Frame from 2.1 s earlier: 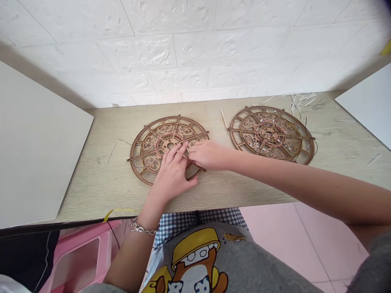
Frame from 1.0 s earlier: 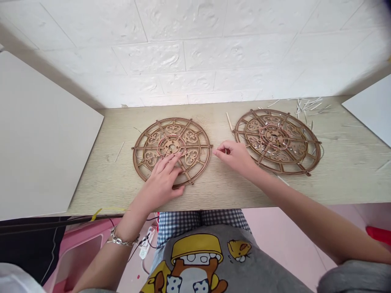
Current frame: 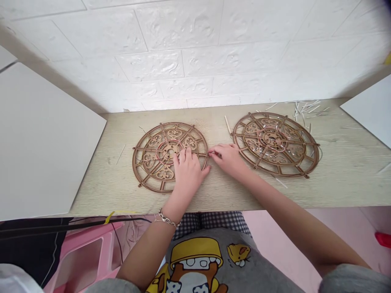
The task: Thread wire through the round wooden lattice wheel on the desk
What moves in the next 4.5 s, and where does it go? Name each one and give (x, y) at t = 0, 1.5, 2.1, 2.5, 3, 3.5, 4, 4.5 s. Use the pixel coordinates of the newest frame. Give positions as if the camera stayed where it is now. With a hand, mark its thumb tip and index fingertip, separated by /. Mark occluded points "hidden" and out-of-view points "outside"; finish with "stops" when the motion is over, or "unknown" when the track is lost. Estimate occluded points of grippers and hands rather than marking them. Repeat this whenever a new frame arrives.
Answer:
left hand: (208, 165)/(197, 155) (202, 174)/(197, 168) (203, 176)/(197, 164) (202, 176)/(197, 168) (186, 183)/(186, 173) (175, 182)/(174, 173) (201, 172)/(199, 162) (202, 166)/(193, 155)
right hand: (211, 153)/(208, 155) (202, 160)/(208, 166) (197, 163)/(198, 164) (198, 162)/(201, 164) (207, 161)/(208, 165) (221, 165)/(220, 168) (217, 182)/(221, 182) (207, 151)/(206, 154)

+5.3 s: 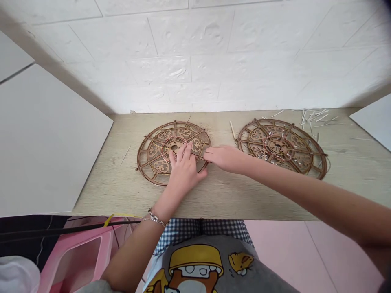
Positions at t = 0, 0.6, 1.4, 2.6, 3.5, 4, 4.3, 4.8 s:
left hand: (205, 168)/(198, 163) (202, 172)/(196, 167) (202, 174)/(196, 164) (186, 167)/(182, 167) (208, 161)/(199, 151) (206, 164)/(198, 157) (205, 166)/(196, 160) (204, 168)/(196, 163)
right hand: (209, 160)/(208, 162) (206, 163)/(208, 166) (198, 161)/(198, 163) (220, 154)/(215, 152) (213, 155)/(209, 154) (209, 158)/(208, 160) (207, 160)/(210, 162) (207, 161)/(207, 164)

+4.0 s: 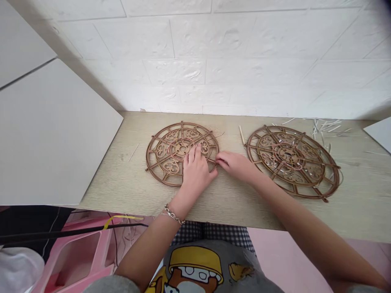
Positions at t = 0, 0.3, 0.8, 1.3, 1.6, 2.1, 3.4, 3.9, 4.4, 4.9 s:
left hand: (214, 167)/(206, 159) (213, 168)/(204, 162) (212, 171)/(204, 165) (211, 172)/(203, 165) (210, 174)/(203, 165) (210, 174)/(204, 165) (210, 176)/(204, 167) (210, 177)/(204, 169) (213, 179)/(208, 166) (210, 181)/(203, 174)
right hand: (217, 161)/(216, 163) (215, 162)/(218, 165) (215, 163)/(215, 167) (206, 160)/(205, 163) (204, 163)/(206, 165) (207, 163)/(208, 166) (214, 167)/(214, 171) (214, 169)/(214, 172) (213, 165)/(212, 166) (209, 171)/(208, 172)

